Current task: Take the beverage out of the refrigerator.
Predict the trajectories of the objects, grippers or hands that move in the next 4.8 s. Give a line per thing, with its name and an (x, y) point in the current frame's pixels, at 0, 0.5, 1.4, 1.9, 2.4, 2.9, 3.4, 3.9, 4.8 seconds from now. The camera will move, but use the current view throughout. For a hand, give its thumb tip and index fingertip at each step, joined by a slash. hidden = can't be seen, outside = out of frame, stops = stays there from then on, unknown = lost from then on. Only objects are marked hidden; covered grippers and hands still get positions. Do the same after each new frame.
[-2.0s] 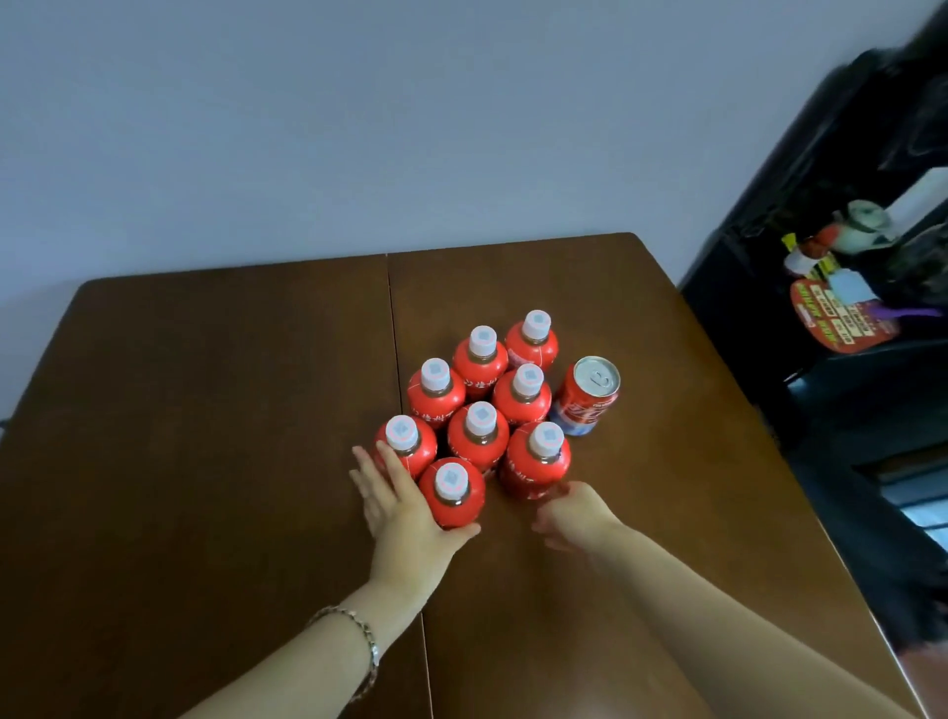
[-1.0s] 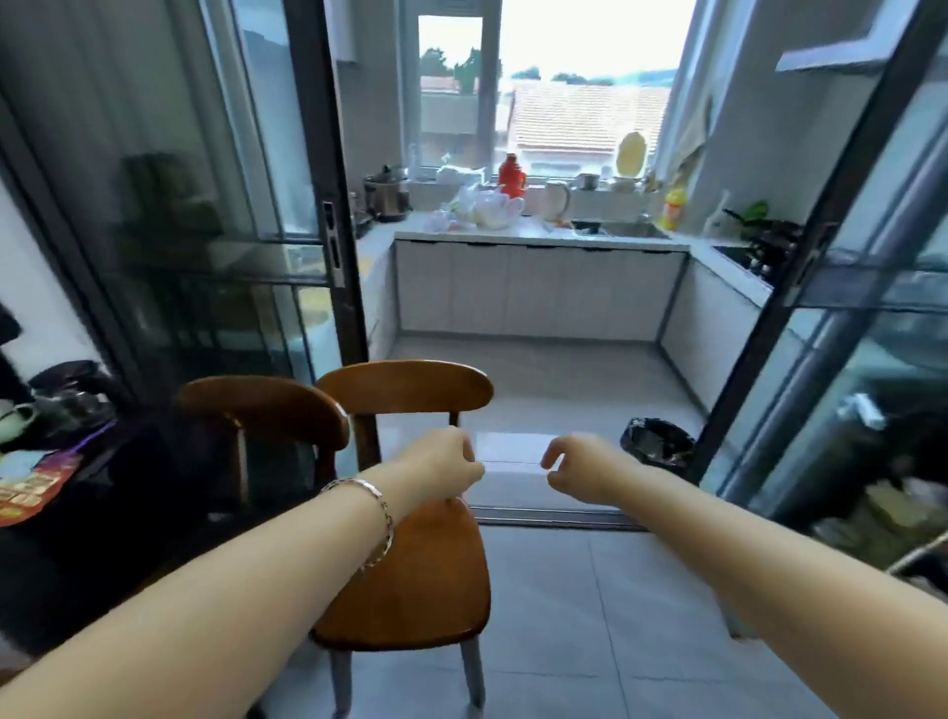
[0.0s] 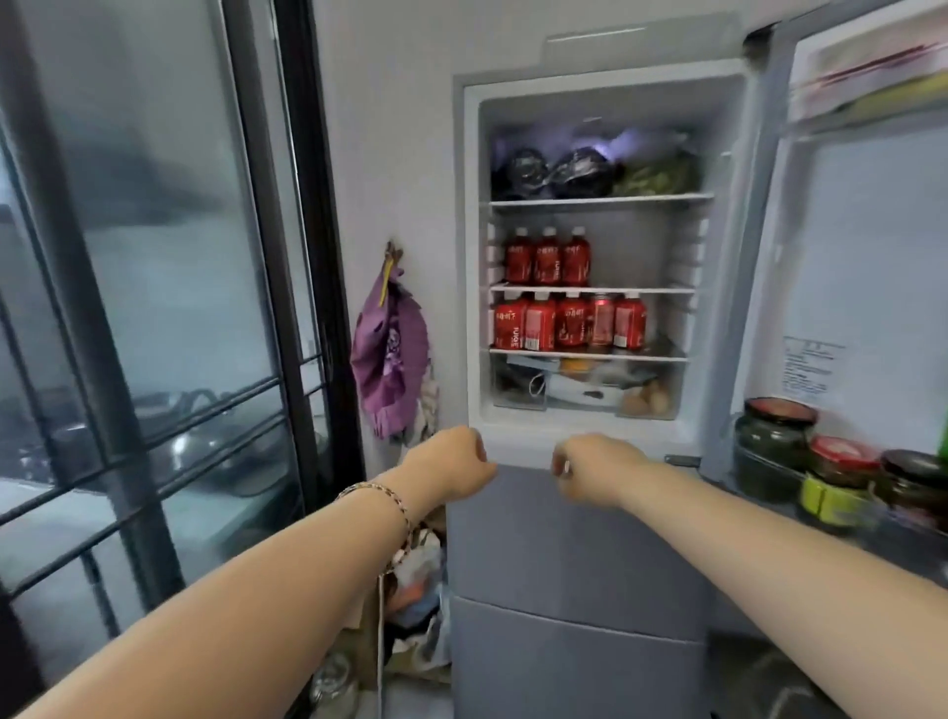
bunch of three red juice bottles: (547, 259) (547, 259) (556, 246) (565, 249) (560, 248) (560, 248) (565, 244) (552, 257) (424, 480)
left hand: (493, 461)/(482, 464) (530, 297)/(529, 289) (575, 239)/(547, 236) (572, 244)/(554, 225) (554, 239)/(544, 235) (560, 250)/(544, 234) (566, 247)/(550, 233) (557, 263)/(541, 248) (410, 494)/(294, 499)
right hand: (566, 473)/(555, 470) (577, 307)/(573, 309) (567, 251)/(570, 231) (567, 246)/(568, 240) (567, 247)/(562, 240) (562, 246)/(559, 243) (561, 248)/(567, 237) (557, 259)/(562, 245) (381, 504)/(348, 446)

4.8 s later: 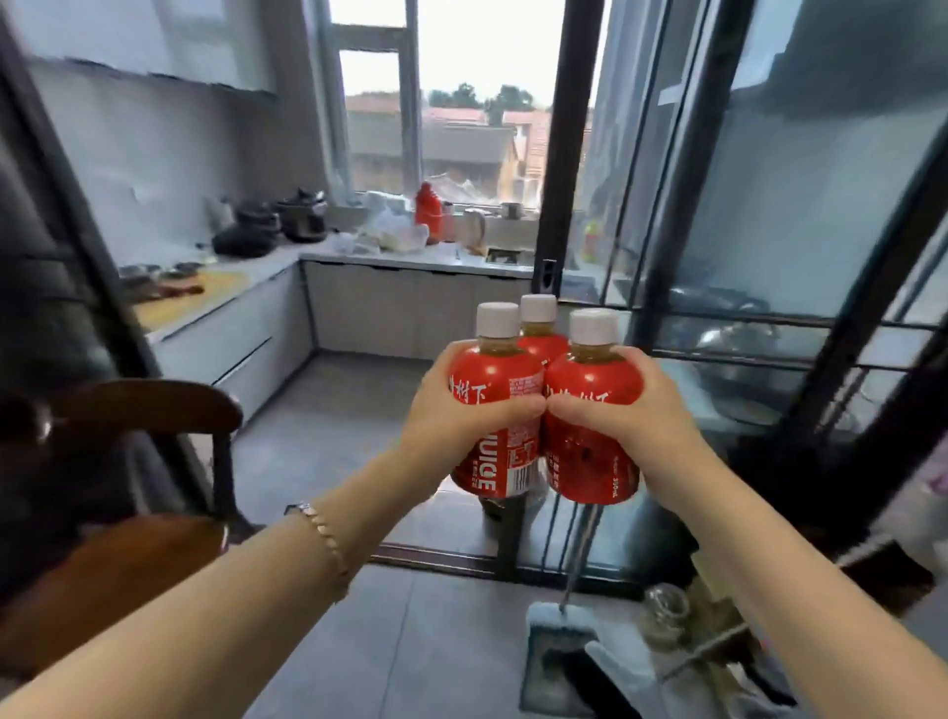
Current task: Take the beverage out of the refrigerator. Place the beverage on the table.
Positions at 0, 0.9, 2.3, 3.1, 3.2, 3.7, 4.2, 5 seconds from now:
bunch of three red juice bottles: (545, 408) outside outside outside outside outside hidden hidden
left hand: (548, 417)/(503, 349) outside outside outside outside outside outside outside
right hand: (538, 408)/(577, 349) outside outside outside outside outside outside unknown

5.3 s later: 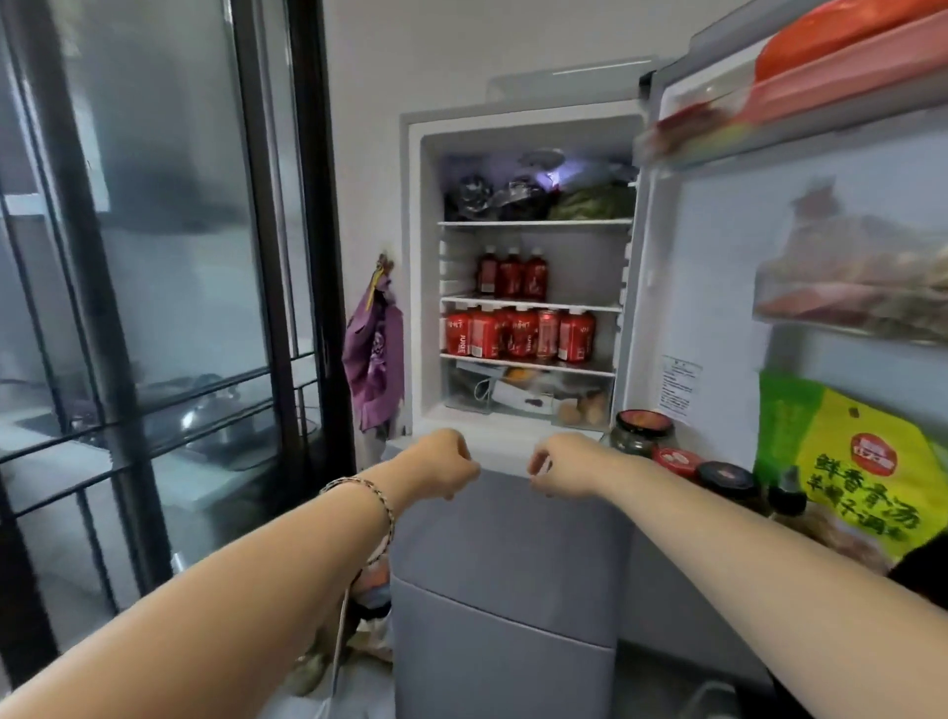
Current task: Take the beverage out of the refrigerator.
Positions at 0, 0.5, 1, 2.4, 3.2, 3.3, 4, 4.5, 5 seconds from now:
bunch of three red juice bottles: (511, 276) (511, 276) (511, 276) (521, 274) (515, 272) (515, 272) (451, 287) (210, 415) hidden
left hand: (472, 464)/(465, 470) (505, 328)/(506, 328) (504, 288)/(496, 272) (523, 273)/(503, 254) (514, 266)/(513, 259) (518, 270)/(515, 260) (460, 281)/(442, 269) (226, 420)/(160, 393) unknown
right hand: (530, 477)/(525, 472) (534, 319)/(529, 320) (525, 290)/(530, 274) (519, 276)/(527, 268) (518, 275)/(521, 268) (519, 273)/(521, 265) (452, 289)/(445, 276) (219, 430)/(187, 390) unknown

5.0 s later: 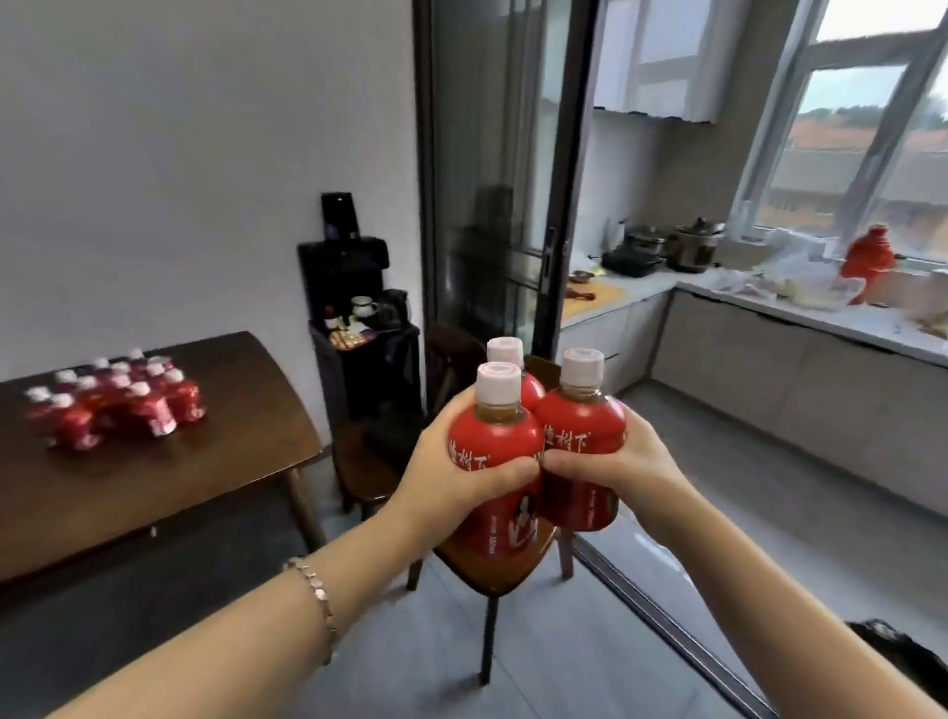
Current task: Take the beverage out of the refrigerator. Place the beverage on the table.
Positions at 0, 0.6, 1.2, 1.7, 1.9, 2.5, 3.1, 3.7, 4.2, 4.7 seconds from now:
bunch of three red juice bottles: (533, 452) (204, 350) (33, 377) (40, 405) (46, 414) (53, 430) (51, 425) (51, 425) hidden hidden
left hand: (551, 469)/(512, 389) (203, 353)/(182, 333) (42, 392)/(32, 377) (55, 432)/(41, 408) (64, 455)/(52, 424) (56, 466)/(44, 449) (59, 459)/(40, 476) (185, 405)/(190, 413) (438, 517)/(435, 522) outside
right hand: (535, 472)/(553, 401) (206, 355)/(215, 331) (53, 390)/(66, 377) (62, 431)/(83, 423) (58, 442)/(94, 430) (63, 470)/(111, 468) (96, 473)/(104, 478) (205, 442)/(216, 449) (464, 564)/(475, 568) outside

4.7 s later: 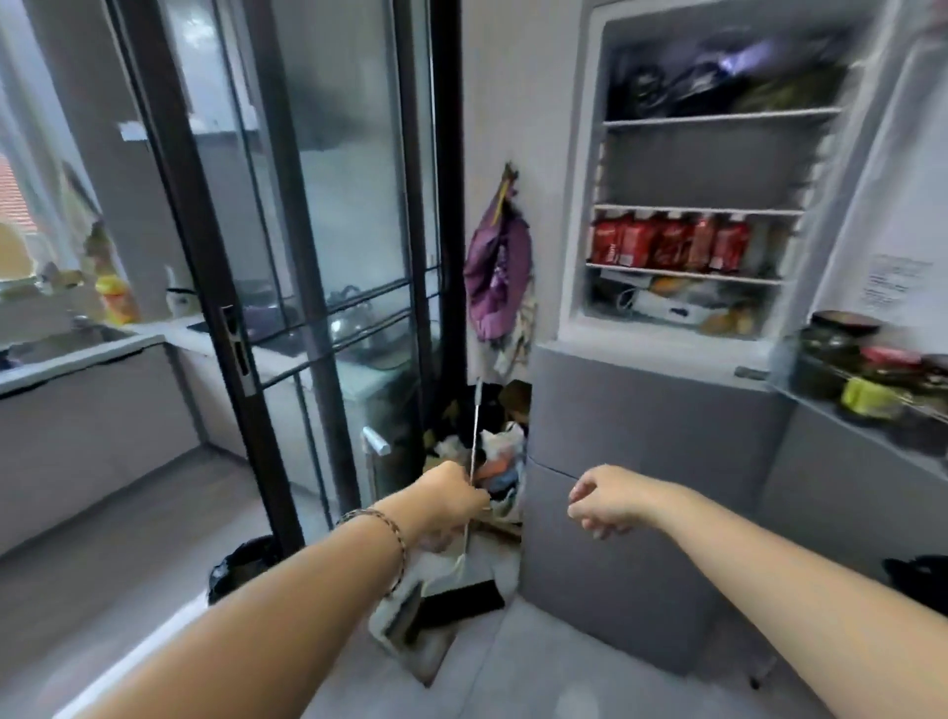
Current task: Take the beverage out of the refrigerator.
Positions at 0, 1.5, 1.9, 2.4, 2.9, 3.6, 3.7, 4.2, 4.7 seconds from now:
bunch of three red juice bottles: (635, 243) (635, 243) (679, 243) (665, 246) (660, 250) (661, 245) (661, 246) (656, 247) (630, 258)
left hand: (488, 495)/(476, 515) (669, 232)/(641, 219) (679, 242)/(669, 221) (669, 237)/(666, 222) (657, 241)/(649, 231) (665, 238)/(653, 217) (663, 236)/(652, 216) (657, 237)/(646, 220) (638, 243)/(621, 225)
right hand: (575, 509)/(574, 511) (727, 242)/(775, 236) (706, 246)/(725, 233) (665, 253)/(673, 233) (660, 254)/(669, 233) (661, 255)/(670, 233) (661, 255)/(670, 233) (653, 258)/(670, 235) (631, 264)/(645, 237)

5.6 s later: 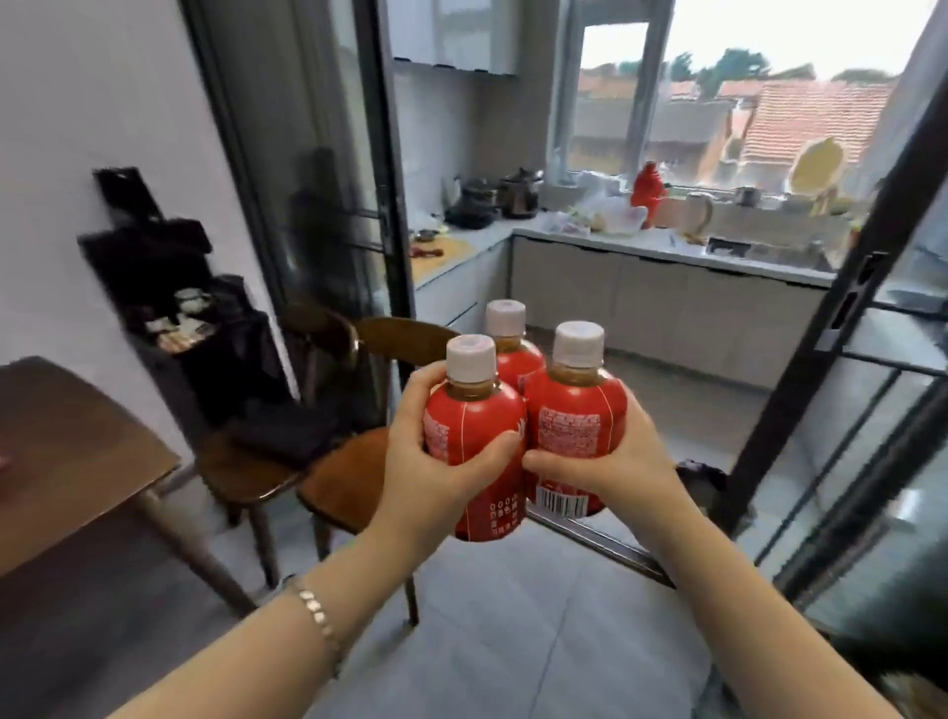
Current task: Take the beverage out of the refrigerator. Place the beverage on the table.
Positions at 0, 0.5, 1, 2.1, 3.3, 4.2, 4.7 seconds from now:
bunch of three red juice bottles: (520, 427) outside outside outside outside hidden hidden
left hand: (525, 446)/(477, 367) outside outside outside outside (603, 436)/(592, 444) outside
right hand: (522, 471)/(561, 378) outside outside outside outside (664, 525)/(687, 545) unknown

